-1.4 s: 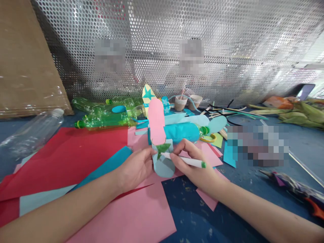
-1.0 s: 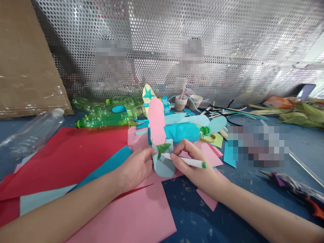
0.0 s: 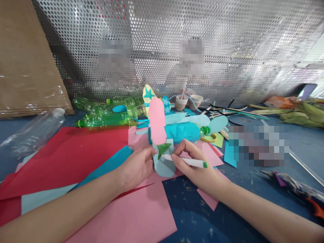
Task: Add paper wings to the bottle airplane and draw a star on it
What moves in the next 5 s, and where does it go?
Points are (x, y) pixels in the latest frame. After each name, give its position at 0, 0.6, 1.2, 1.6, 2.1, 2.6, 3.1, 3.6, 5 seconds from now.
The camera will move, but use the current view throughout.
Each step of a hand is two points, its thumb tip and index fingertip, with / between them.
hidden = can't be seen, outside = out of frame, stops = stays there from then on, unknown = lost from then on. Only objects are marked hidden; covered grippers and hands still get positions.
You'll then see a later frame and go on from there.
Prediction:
white marker with green end: (186, 161) (187, 160) (195, 150) (191, 152) (191, 153) stops
right hand: (172, 154)/(180, 160) (173, 154)/(180, 160) (183, 140)/(188, 150) (178, 143)/(186, 153) (178, 144)/(186, 154) (178, 144)/(187, 154) (178, 144)/(186, 154) stops

